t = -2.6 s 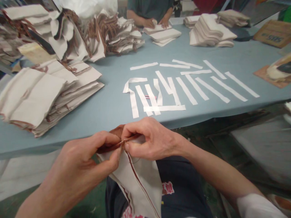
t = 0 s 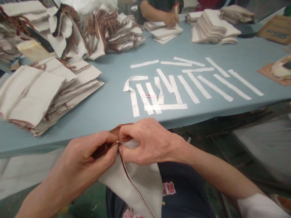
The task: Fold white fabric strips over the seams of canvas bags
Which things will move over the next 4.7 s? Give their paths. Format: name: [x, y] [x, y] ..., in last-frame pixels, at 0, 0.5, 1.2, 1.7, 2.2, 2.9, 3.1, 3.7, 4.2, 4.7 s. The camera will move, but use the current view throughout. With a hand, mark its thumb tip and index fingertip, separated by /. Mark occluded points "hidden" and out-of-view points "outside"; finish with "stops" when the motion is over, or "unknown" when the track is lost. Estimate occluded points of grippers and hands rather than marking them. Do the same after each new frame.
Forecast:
cream canvas bag with brown lining: [134, 173] [131, 171] [135, 166] [136, 169] [137, 170] [143, 165] [142, 166] [136, 174] [133, 166] [138, 160]
left hand: [114, 146]/[118, 149] [104, 154]/[119, 152] [115, 148]/[122, 142] [120, 146]/[121, 156] [130, 145]/[119, 160] [146, 138]/[123, 157] [137, 136]/[122, 155] [116, 141]/[99, 168] [106, 137]/[104, 163] [117, 142]/[115, 161]
right hand: [121, 149]/[123, 146] [119, 152]/[122, 152] [132, 151]/[136, 151] [136, 143]/[133, 148] [133, 147]/[138, 148] [130, 152]/[147, 147] [130, 149]/[145, 145] [114, 144]/[120, 139] [116, 151]/[120, 150] [124, 148]/[129, 149]

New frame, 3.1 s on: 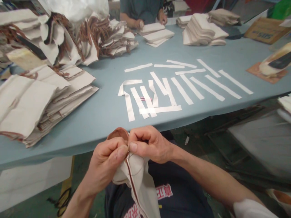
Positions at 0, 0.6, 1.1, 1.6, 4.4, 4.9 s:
cream canvas bag with brown lining: [134, 176] [127, 185] [125, 176] [131, 169] hidden hidden
pink thread snips: [144, 99] [144, 99] [144, 99] [144, 99] [146, 97] [147, 92]
left hand: [128, 145]/[115, 164] [107, 152]/[91, 181] [97, 148]/[96, 174] [109, 152]/[108, 172] unknown
right hand: [122, 159]/[137, 153] [104, 156]/[111, 149] [108, 161]/[112, 160] [116, 158]/[122, 158] [150, 99]/[148, 99] [150, 96]/[153, 98]

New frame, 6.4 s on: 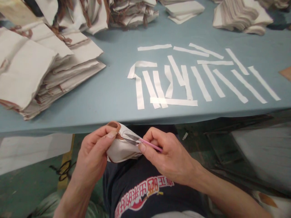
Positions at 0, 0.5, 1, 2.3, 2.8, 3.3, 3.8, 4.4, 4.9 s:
cream canvas bag with brown lining: [123, 147] [121, 149] [120, 151] [117, 142] [108, 148] [120, 143] [134, 137] [147, 148] [146, 170]
pink thread snips: [142, 141] [139, 141] [137, 141] [126, 98] [119, 98] stops
left hand: [119, 131]/[120, 142] [117, 133]/[119, 142] [116, 134]/[118, 142] [94, 132]/[104, 133] [88, 132]/[101, 140] [114, 134]/[114, 145] [133, 133]/[132, 143] [140, 137]/[143, 147] [135, 152]/[134, 166]
right hand: [139, 145]/[145, 152] [136, 146]/[146, 154] [135, 146]/[142, 152] [126, 98]/[128, 101] [106, 120]/[114, 122] [130, 142]/[131, 147] [134, 140]/[141, 136] [154, 139]/[148, 135] [142, 149]/[148, 148]

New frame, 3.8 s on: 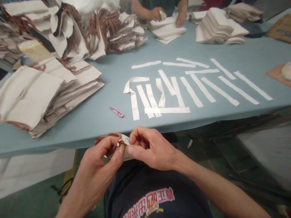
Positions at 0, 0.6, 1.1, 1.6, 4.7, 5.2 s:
cream canvas bag with brown lining: [125, 148] [138, 157] [133, 180] [126, 186] hidden hidden
left hand: [124, 144]/[124, 154] [130, 148]/[134, 157] [124, 162]/[123, 175] [119, 160]/[110, 182] unknown
right hand: [125, 151]/[133, 147] [144, 148]/[138, 145] [131, 159]/[136, 157] [128, 163]/[132, 166] [127, 142]/[132, 134] [173, 110]/[173, 106]

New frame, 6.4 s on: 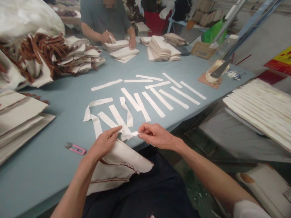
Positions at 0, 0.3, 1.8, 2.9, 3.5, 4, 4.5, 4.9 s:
cream canvas bag with brown lining: [116, 167] [116, 167] [116, 167] outside outside outside outside outside
white fabric strip: [136, 133] [145, 139] [108, 185] [113, 210] outside outside [104, 201] [100, 212]
left hand: [117, 132]/[121, 127] [117, 133]/[121, 128] [135, 179]/[143, 179] [106, 201]/[110, 210] [101, 216]/outside outside/[104, 203] outside outside
right hand: [138, 136]/[140, 137] [141, 141]/[146, 140] [121, 183]/[126, 183] [132, 194]/[134, 197] outside outside [107, 194]/[110, 197] [101, 202]/[106, 205]

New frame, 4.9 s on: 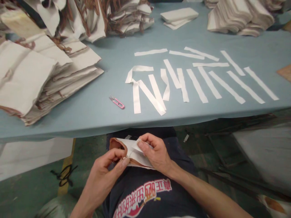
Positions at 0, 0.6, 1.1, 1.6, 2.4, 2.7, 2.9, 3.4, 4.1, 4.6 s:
cream canvas bag with brown lining: [130, 153] [135, 157] [130, 149] [131, 151] [127, 150] [127, 149] [126, 150] [124, 151] [125, 158] [149, 173]
white fabric strip: [139, 146] [142, 148] [148, 146] [144, 138] [136, 136] [137, 135] [137, 136] [132, 146] [138, 155] [150, 192]
left hand: [129, 158]/[129, 162] [131, 158]/[133, 166] [128, 139]/[132, 140] [127, 137]/[133, 133] [124, 137]/[123, 133] [126, 134]/[122, 133] [124, 135]/[123, 134] [120, 140]/[123, 139] [125, 145]/[128, 143] [129, 155]/[141, 160]
right hand: [136, 143]/[137, 147] [140, 141]/[142, 148] [135, 144]/[139, 150] [133, 134]/[137, 139] [125, 133]/[132, 137] [125, 133]/[132, 137] [124, 133]/[132, 137] [120, 139]/[131, 142] [137, 132]/[139, 140] [134, 155]/[144, 150]

